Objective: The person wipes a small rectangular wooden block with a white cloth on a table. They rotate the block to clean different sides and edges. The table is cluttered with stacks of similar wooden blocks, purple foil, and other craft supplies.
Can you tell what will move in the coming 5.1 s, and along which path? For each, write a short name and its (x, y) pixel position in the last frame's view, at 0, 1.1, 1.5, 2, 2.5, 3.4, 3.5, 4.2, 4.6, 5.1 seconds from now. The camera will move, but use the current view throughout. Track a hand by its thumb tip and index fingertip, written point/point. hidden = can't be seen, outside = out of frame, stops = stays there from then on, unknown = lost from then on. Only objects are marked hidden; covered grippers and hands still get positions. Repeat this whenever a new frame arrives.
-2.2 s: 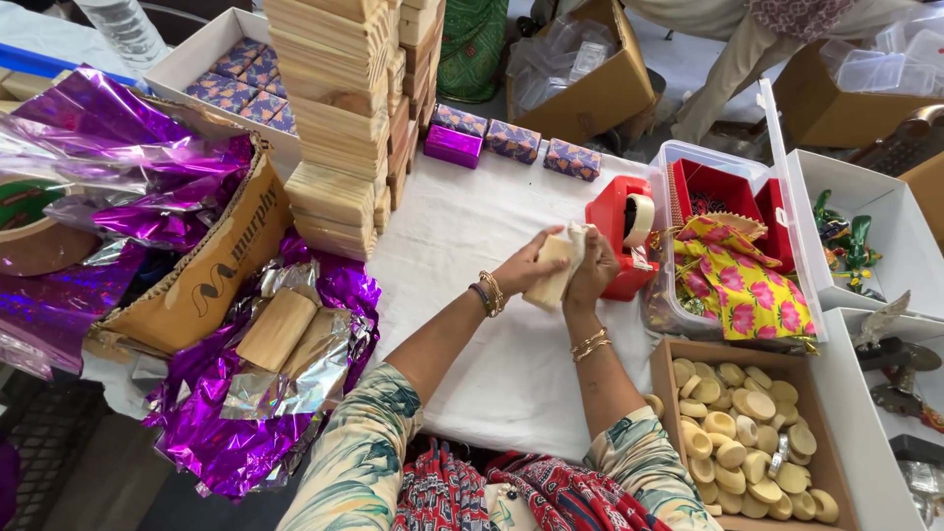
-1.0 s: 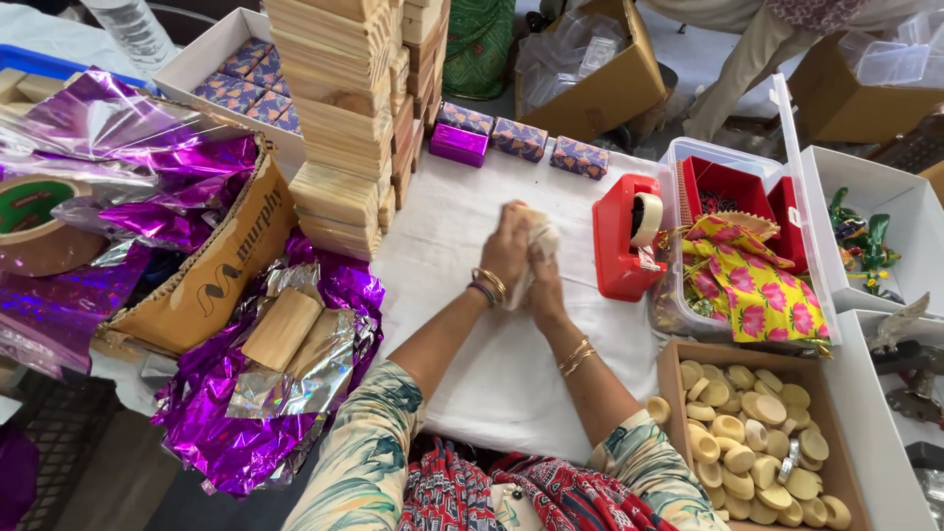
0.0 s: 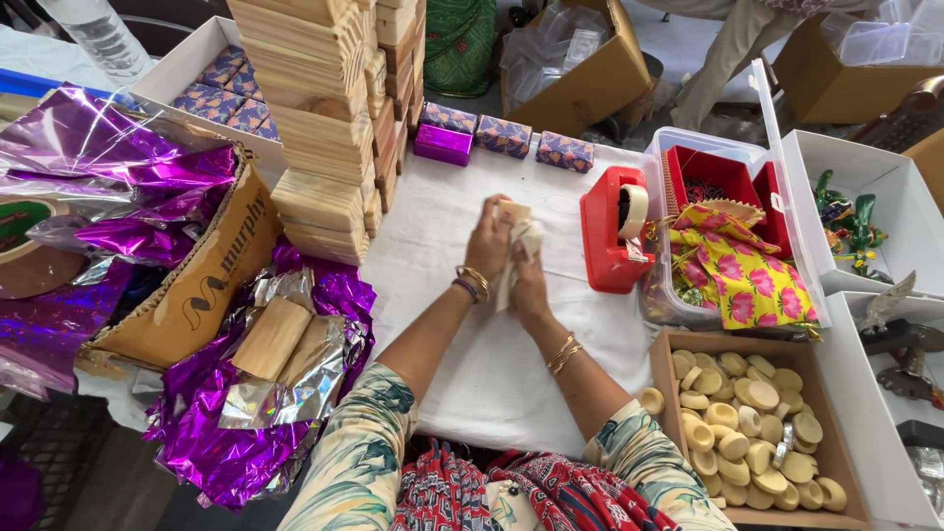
small rectangular wooden block: (512, 230) (535, 235) (524, 237) (551, 253) (502, 224) (531, 255) (513, 237) (493, 224) (529, 237) (502, 221)
white cloth: (525, 242) (575, 236) (541, 236) (581, 226) (513, 240) (552, 230) (530, 234) (506, 249) (568, 235) (518, 241)
left hand: (507, 209)/(511, 202) (523, 225)/(500, 210) (520, 225)/(518, 214) (547, 242)/(545, 208) (492, 202)/(500, 196) (528, 229)/(532, 227) (508, 215)/(514, 214) (478, 201)/(487, 202) (524, 227)/(501, 208) (498, 211)/(497, 207)
right hand: (521, 245)/(523, 228) (575, 228)/(576, 211) (537, 234)/(543, 219) (577, 227)/(563, 218) (502, 245)/(520, 210) (555, 229)/(548, 218) (527, 238)/(526, 222) (504, 254)/(502, 238) (568, 229)/(564, 217) (510, 252)/(515, 235)

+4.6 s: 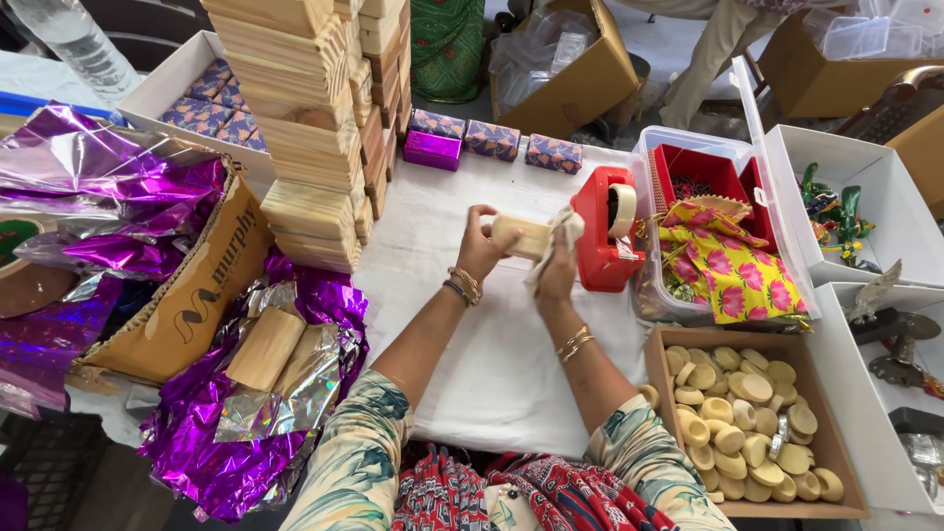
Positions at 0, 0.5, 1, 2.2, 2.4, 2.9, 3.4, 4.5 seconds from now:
small rectangular wooden block: (522, 237) (495, 223) (523, 249) (546, 257) (523, 258) (532, 266) (544, 255) (525, 233)
white cloth: (561, 235) (511, 242) (542, 237) (585, 241) (550, 243) (565, 241) (573, 234) (539, 243)
left hand: (517, 228)/(494, 210) (491, 213)/(490, 209) (524, 226)/(520, 215) (552, 252)/(548, 229) (527, 236)/(533, 228) (531, 243)/(529, 238) (552, 263)/(551, 234) (515, 224)/(514, 201)
right hand: (560, 229)/(556, 217) (504, 253)/(508, 236) (539, 240)/(541, 226) (579, 237)/(579, 225) (562, 240)/(538, 229) (551, 231)/(558, 244) (573, 229)/(560, 232) (537, 246)/(529, 230)

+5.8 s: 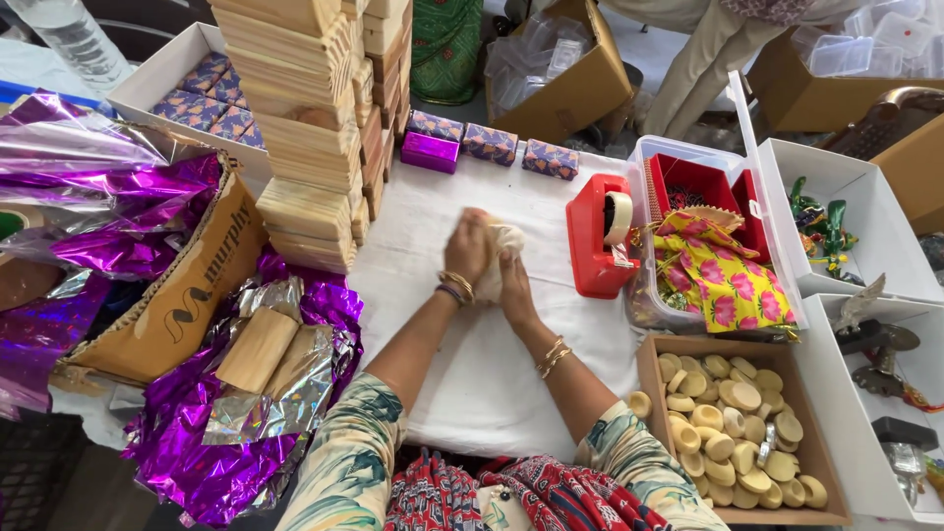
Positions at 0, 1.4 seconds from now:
left hand: (481, 214)/(482, 215) (496, 225)/(502, 229)
right hand: (508, 250)/(504, 240) (525, 242)/(510, 228)

